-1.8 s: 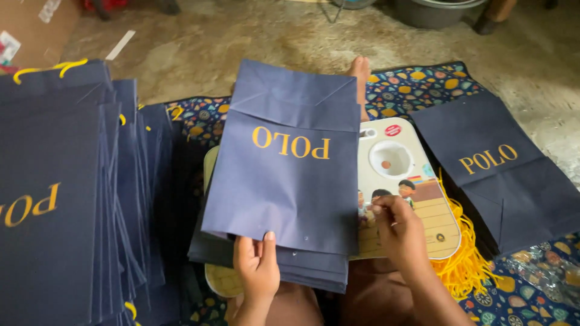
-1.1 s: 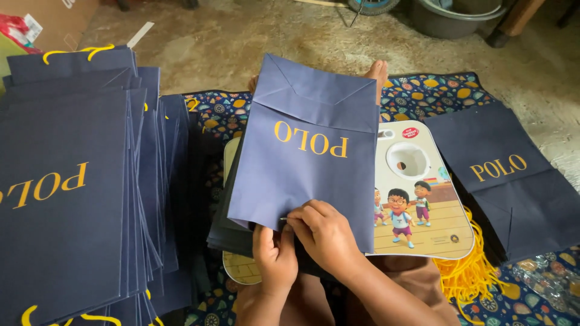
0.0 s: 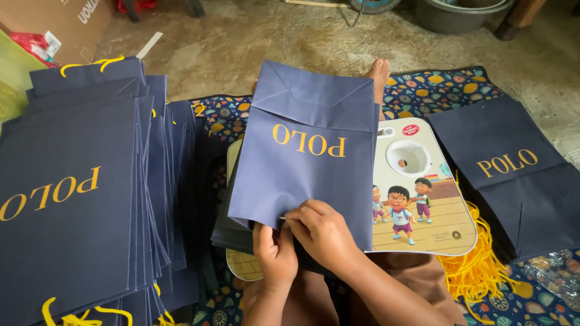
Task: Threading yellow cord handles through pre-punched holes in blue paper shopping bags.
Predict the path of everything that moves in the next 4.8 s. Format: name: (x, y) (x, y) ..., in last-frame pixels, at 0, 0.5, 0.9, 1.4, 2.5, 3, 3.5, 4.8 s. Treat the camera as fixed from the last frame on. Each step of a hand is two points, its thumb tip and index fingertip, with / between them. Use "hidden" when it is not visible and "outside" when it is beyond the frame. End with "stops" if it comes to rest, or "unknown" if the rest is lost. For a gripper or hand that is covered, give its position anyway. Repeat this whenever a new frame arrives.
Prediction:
navy POLO paper bag: (306, 156) (312, 157) (313, 156) (315, 157) (326, 155) (327, 153) (326, 152) (323, 156)
small metal nail: (283, 217) (288, 216) (291, 216) (295, 215) (330, 225) (325, 225) stops
left hand: (286, 227)/(280, 211) (289, 228)/(280, 213) (287, 228)/(280, 211) (291, 226)/(284, 216) (307, 233)/(302, 232) (308, 232)/(305, 228) (304, 228)/(303, 234) (305, 228)/(306, 236)
right hand: (292, 221)/(291, 217) (287, 224)/(284, 220) (289, 222)/(290, 221) (309, 211)/(307, 211) (336, 227)/(339, 225) (326, 229)/(329, 227) (330, 225)/(328, 224) (330, 224)/(333, 224)

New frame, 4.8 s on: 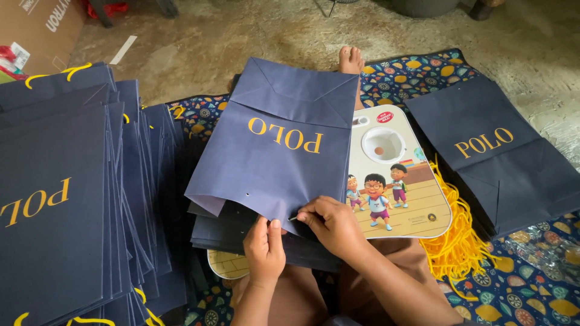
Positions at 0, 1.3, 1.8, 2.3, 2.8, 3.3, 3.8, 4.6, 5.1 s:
navy POLO paper bag: (280, 149) (285, 150) (271, 154) (268, 158) (277, 152) (280, 159) stops
yellow cord: hidden hidden hidden hidden (495, 180) (418, 90) (396, 222) (353, 255) (319, 242)
small metal nail: (294, 218) (322, 209) hidden hidden hidden hidden hidden hidden hidden
left hand: (277, 222)/(279, 229) (279, 228)/(275, 225) (259, 239)/(253, 221) (263, 242)/(258, 221) (269, 234)/(266, 231) (275, 233)/(268, 233) (350, 269)/(324, 230) (343, 289)/(350, 269) (322, 279)/(323, 261)
right hand: (302, 216)/(305, 216) (330, 211)/(333, 209) (440, 197)/(440, 192) (449, 218)/(453, 222) (506, 142)/(503, 144) (416, 90)/(417, 92) (385, 253)/(385, 249) (420, 267)/(420, 249) (428, 272)/(421, 253)

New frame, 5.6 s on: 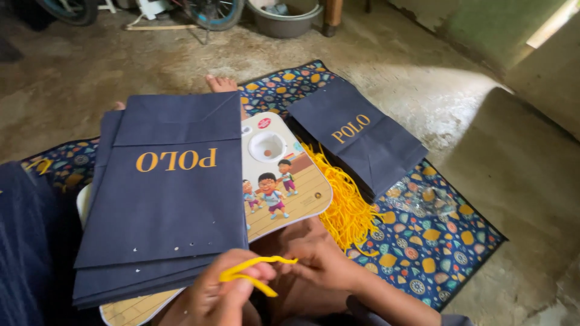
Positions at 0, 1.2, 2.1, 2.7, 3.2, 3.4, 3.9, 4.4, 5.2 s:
navy POLO paper bag: (172, 177) (172, 177) (164, 173) (159, 170) (161, 170) (163, 174) (162, 178) stops
yellow cord: (246, 264) (135, 190) (138, 162) (136, 162) (135, 166) (137, 170) (138, 178) (150, 176) (158, 180)
left hand: (242, 285)/(256, 274) (148, 275)/(147, 264) (131, 247)/(103, 241) (133, 248)/(110, 241) (133, 251)/(115, 240) (128, 251)/(119, 241) (134, 251)/(122, 241) (138, 251)/(120, 241) (133, 255)/(112, 245)
right hand: (285, 270)/(283, 268) (166, 245)/(164, 245) (154, 226)/(151, 220) (130, 229)/(127, 227) (132, 231)/(131, 229) (134, 234)/(133, 232) (131, 239)/(128, 238) (136, 236)/(129, 231) (142, 263)/(127, 236)

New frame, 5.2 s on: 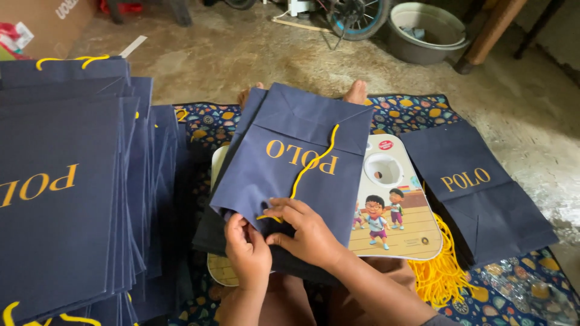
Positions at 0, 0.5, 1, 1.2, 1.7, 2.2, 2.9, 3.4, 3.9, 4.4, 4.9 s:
navy POLO paper bag: (295, 170) (294, 172) (295, 172) (295, 172) (287, 167) (278, 163) (286, 165) (289, 165) stops
yellow cord: (301, 173) (286, 187) (265, 215) (265, 215) (265, 215) (245, 180) (246, 201) (253, 198) (250, 198) (255, 197) (258, 192)
left hand: (253, 229)/(243, 213) (234, 248)/(231, 230) (245, 261)/(236, 248) (281, 251)/(276, 249) (273, 230)/(255, 213) (260, 227)/(245, 207) (264, 225)/(248, 205) (268, 229)/(255, 203) (268, 229)/(254, 205) (271, 230)/(256, 207) (270, 230)/(259, 204)
right hand: (270, 242)/(267, 213) (274, 244)/(273, 210) (271, 242)/(274, 213) (282, 227)/(280, 209) (305, 183)/(298, 179) (299, 163)/(300, 160) (279, 215)/(271, 207) (280, 216)/(278, 210) (279, 218)/(280, 211) (276, 222)/(281, 215) (276, 240)/(273, 205)

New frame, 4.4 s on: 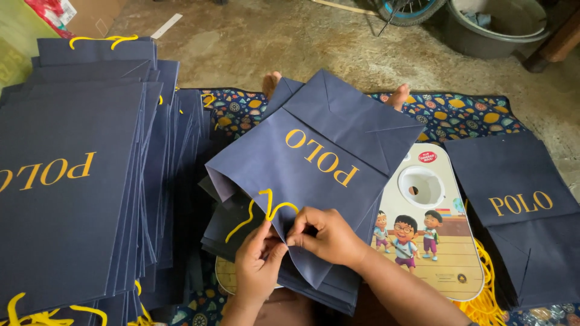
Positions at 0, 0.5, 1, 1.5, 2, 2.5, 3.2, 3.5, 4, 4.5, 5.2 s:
navy POLO paper bag: (314, 172) (315, 173) (315, 173) (318, 168) (317, 187) stops
yellow cord: (270, 214) (274, 207) (273, 207) (278, 210) (260, 219) (264, 227) (284, 288) (280, 286) stops
left hand: (285, 247)/(272, 221) (285, 247)/(274, 219) (275, 248)/(262, 217) (191, 272)/(174, 273) (277, 284)/(272, 268) (290, 307)/(292, 309) outside outside outside outside/(283, 325) outside
right hand: (291, 243)/(298, 236) (289, 263)/(290, 223) (293, 249)/(292, 222) (291, 247)/(291, 228) (290, 293)/(276, 279) outside outside outside/(295, 325) outside outside outside

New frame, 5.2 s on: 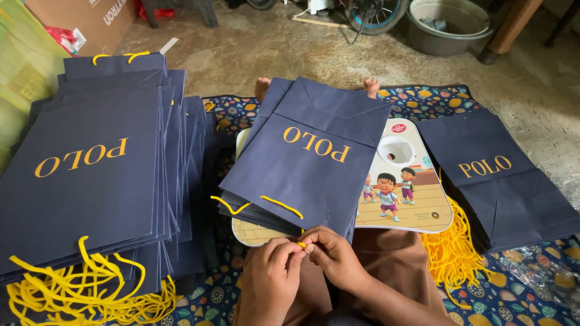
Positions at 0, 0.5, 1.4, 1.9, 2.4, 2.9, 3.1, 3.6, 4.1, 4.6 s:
yellow cord: (285, 205) (294, 206) (298, 205) (298, 209) (301, 209) stops
left hand: (302, 252)/(298, 250) (297, 253)/(293, 251) (311, 254)/(306, 252) (305, 262)/(298, 269) (300, 255)/(300, 243) (307, 255)/(305, 249) (306, 255)/(307, 250) (312, 256)/(313, 252) stops
right hand: (307, 247)/(303, 248) (313, 250)/(306, 244) (316, 248)/(309, 242) (319, 244)/(311, 242) (315, 253)/(306, 242) (316, 254)/(312, 251) (314, 258)/(309, 250) (317, 258)/(317, 256) (320, 259)/(321, 254) (316, 258)/(316, 254)

